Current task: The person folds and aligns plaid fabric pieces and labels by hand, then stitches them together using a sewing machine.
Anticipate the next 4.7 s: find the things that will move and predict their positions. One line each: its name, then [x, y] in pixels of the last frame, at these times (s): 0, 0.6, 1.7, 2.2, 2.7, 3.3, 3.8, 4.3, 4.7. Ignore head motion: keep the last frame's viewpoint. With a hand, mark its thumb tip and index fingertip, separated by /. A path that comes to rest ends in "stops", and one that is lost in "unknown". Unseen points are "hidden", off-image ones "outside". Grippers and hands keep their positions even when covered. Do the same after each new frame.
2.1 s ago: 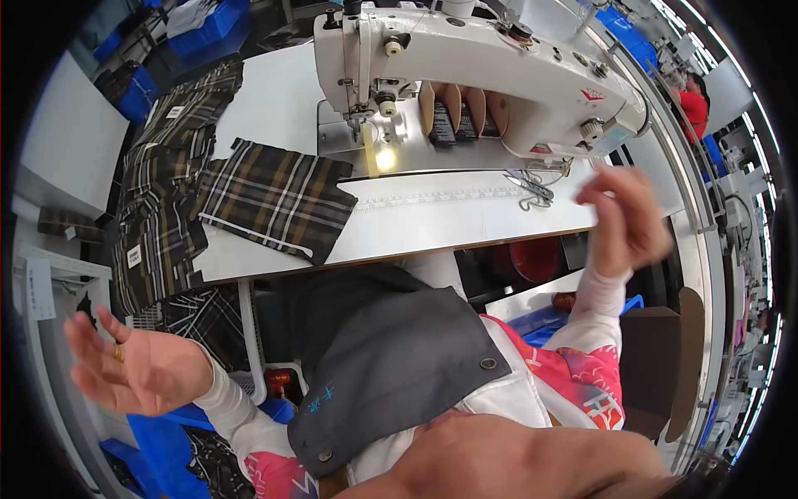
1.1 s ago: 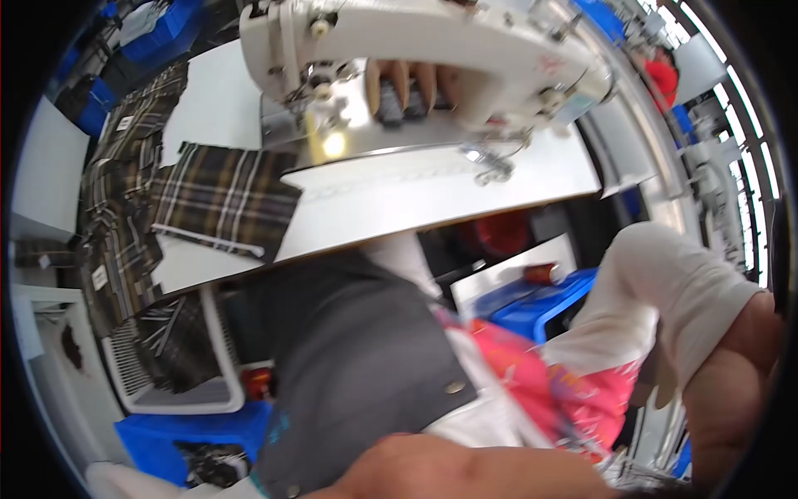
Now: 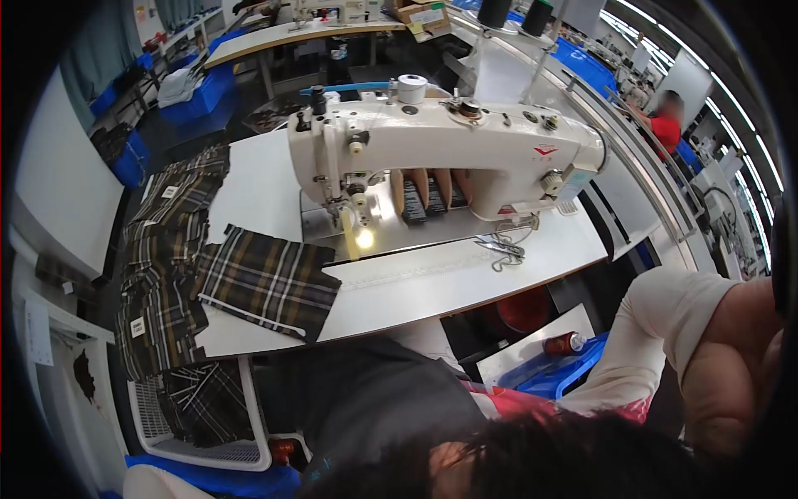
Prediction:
plaid fabric pouch with white strip: [268, 282] [268, 282] [262, 281] [298, 282] [291, 295] [289, 299] [295, 288] [291, 285] [300, 289]
left hand: [260, 383]/[251, 339] outside/[148, 477] [305, 283]/[295, 277] [341, 299]/[332, 294] [340, 316]/[330, 310] [333, 322]/[322, 315] [315, 296]/[304, 292] [313, 290]/[309, 274] [328, 290]/[327, 284]
right hand: [751, 381]/[755, 339] [749, 392]/[749, 344] [360, 276]/[357, 271] [344, 290]/[347, 291] [341, 309]/[347, 297] [333, 318]/[335, 307] [346, 268]/[335, 260] [351, 274]/[347, 263] [353, 297]/[359, 274]

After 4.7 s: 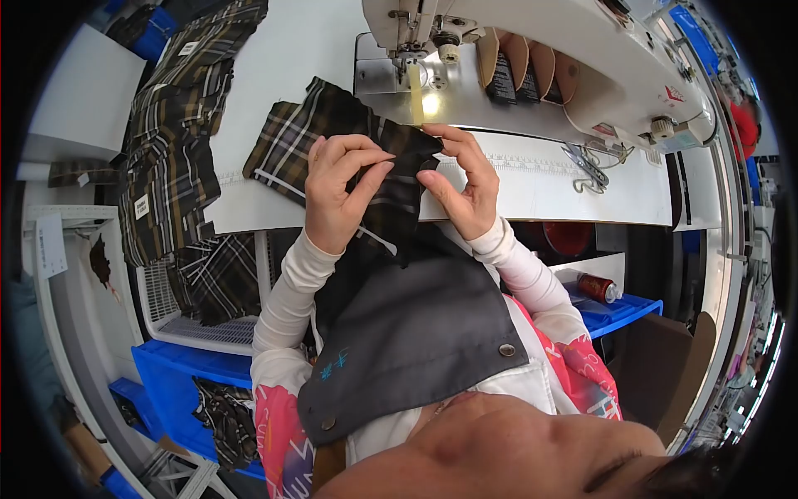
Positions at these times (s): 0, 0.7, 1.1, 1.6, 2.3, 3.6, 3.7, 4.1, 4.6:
plaid fabric pouch with white strip: [343, 156] [354, 150] [356, 165] [348, 187] [348, 190] [295, 190] [284, 194] [218, 223] [340, 108]
left hand: [384, 164]/[384, 156] [393, 171]/[395, 151] [365, 148]/[369, 142] [360, 164]/[358, 158] [364, 166]/[367, 159] [281, 183]/[284, 173] [271, 189]/[272, 178] [192, 167]/[193, 152] [392, 88]/[381, 81]
right hand: [417, 179]/[432, 150] [412, 173]/[408, 159] [406, 173]/[415, 161] [402, 174]/[412, 168] [406, 179]/[411, 174] [348, 180]/[347, 176] [339, 182]/[335, 177] [265, 198]/[252, 188] [417, 137]/[410, 122]

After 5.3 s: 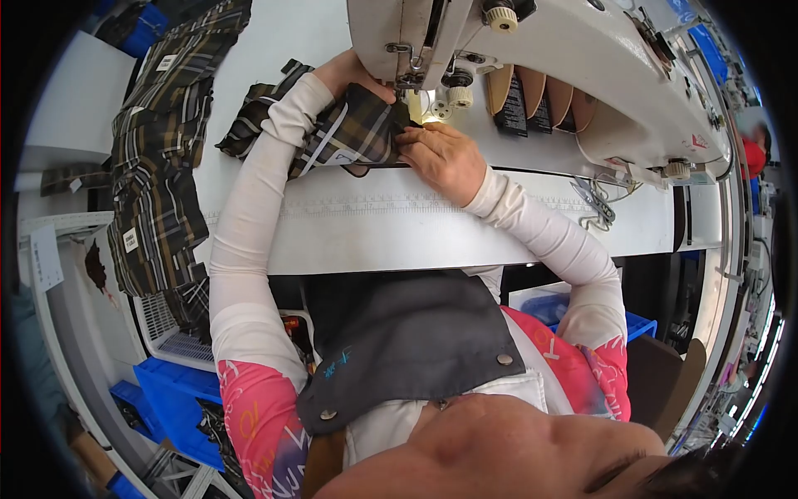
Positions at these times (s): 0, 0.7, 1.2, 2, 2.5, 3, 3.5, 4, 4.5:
plaid fabric pouch with white strip: [339, 127] [339, 121] [339, 108] [327, 77] [308, 179] [205, 140] [352, 217] [373, 180] [348, 213]
left hand: [397, 106]/[394, 80] [393, 98]/[396, 71] [394, 78]/[396, 55] [390, 18]/[391, 2] [281, 167]/[249, 125] [171, 212]/[157, 207] [404, 248]/[391, 239] [422, 245]/[411, 219] [390, 268]/[374, 258]
right hand: [410, 157]/[410, 149] [415, 153]/[410, 145] [417, 151]/[407, 137] [435, 144]/[422, 129] [398, 217]/[378, 194] [362, 215]/[352, 174] [433, 211]/[414, 216] [433, 226]/[424, 214] [402, 256]/[395, 249]

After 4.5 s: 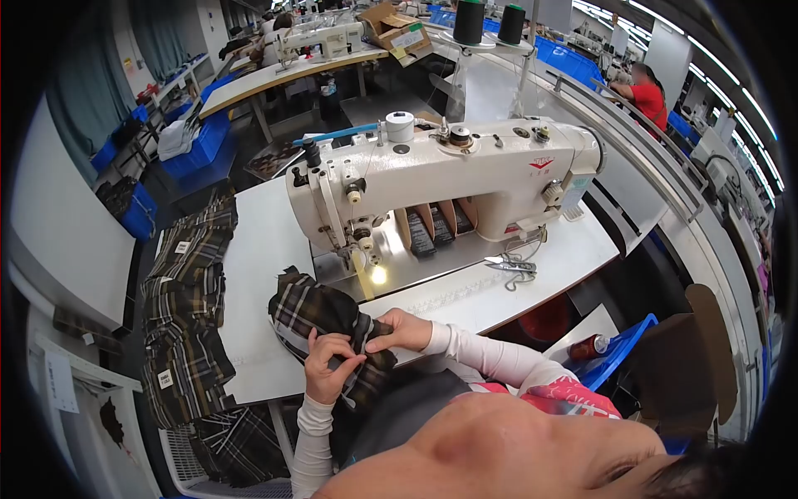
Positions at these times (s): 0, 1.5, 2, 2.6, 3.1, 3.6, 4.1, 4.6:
plaid fabric pouch with white strip: [327, 331] [310, 338] [319, 342] [321, 345] [321, 344] [317, 350] [318, 352] [309, 350]
left hand: [365, 362]/[350, 356] [314, 331]/[314, 329] [333, 341]/[326, 329] [323, 334]/[326, 334] [331, 341]/[332, 335] [313, 341]/[312, 338] [311, 342]/[311, 343] [298, 343]/[297, 341]
right hand: [367, 349]/[364, 349] [368, 318]/[364, 303] [353, 342]/[354, 334] [365, 353]/[370, 344] [357, 351]/[365, 344] [351, 349]/[354, 338] [359, 341]/[360, 339] [346, 341]/[348, 339]

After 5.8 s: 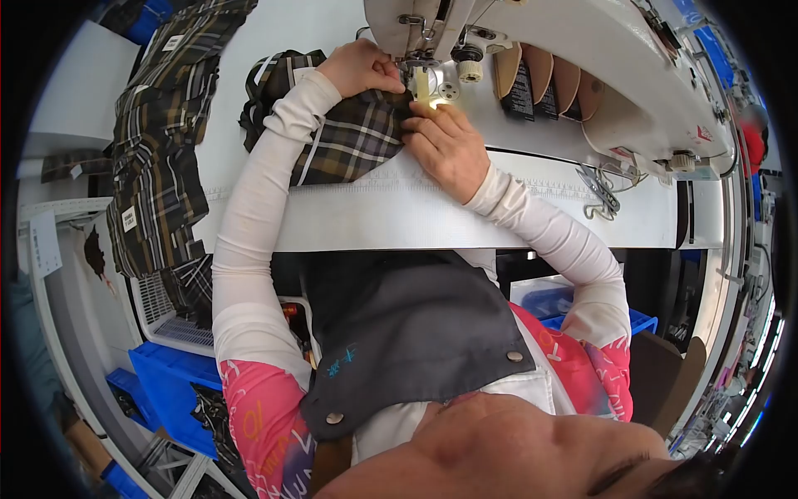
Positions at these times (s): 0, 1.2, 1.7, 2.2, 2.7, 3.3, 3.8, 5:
plaid fabric pouch with white strip: [334, 125] [332, 104] [320, 72] [314, 45] [289, 91] [302, 172] [247, 220] [231, 422]
plaid fabric piece with white strip: [190, 289] [190, 289] [190, 289] [190, 289] [190, 289] [190, 289] [190, 289] [226, 270]
left hand: [400, 90]/[391, 80] [375, 103]/[377, 76] [391, 112]/[401, 98] [391, 82]/[397, 73] [359, 140]/[348, 87] [268, 173]/[263, 147] [315, 240]/[283, 192] [214, 249]/[213, 243]
right hand: [417, 149]/[413, 135] [417, 138]/[416, 130] [434, 117]/[416, 102] [448, 112]/[437, 96] [443, 144]/[442, 124] [339, 163]/[341, 151] [356, 159]/[356, 157] [259, 191]/[258, 185]

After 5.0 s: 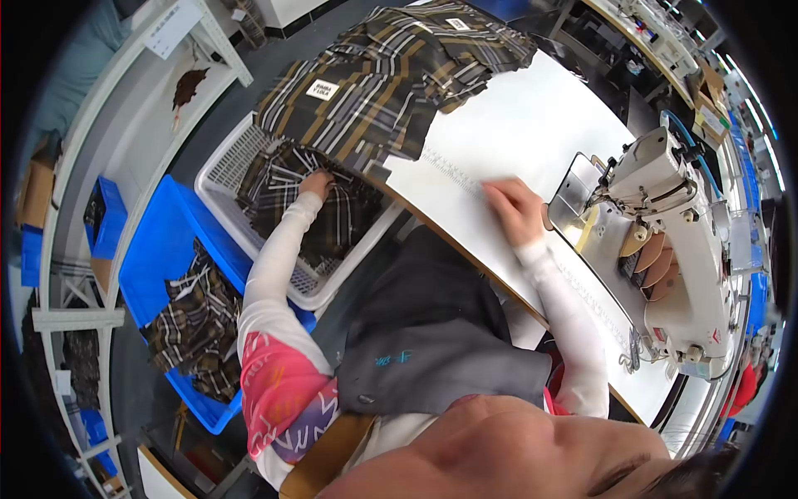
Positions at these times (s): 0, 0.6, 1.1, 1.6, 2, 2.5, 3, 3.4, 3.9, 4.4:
plaid fabric piece with white label: [347, 110] [354, 108] [375, 125] [587, 278] [572, 306] [574, 306] [573, 312] [567, 310] stops
plaid fabric piece with white strip: [312, 210] [311, 202] [365, 210] [561, 292] [591, 341] [607, 326] [607, 321] [602, 316] [585, 316] [581, 317]
left hand: [328, 185]/[331, 181] [288, 190]/[287, 182] [349, 180]/[352, 169] [567, 221]/[575, 210] [550, 304]/[554, 296] [570, 293]/[573, 286] [568, 296]/[574, 296] [566, 286]/[571, 282] [567, 286]/[571, 282] [561, 270]/[566, 268]
right hand: [489, 192]/[486, 187] [419, 83]/[422, 80] [408, 92]/[409, 87] [625, 224]/[626, 203] [585, 314]/[587, 311] [589, 300]/[593, 290] [581, 308]/[587, 295] [580, 300]/[583, 295] [584, 294]/[591, 290] [585, 295]/[586, 291]

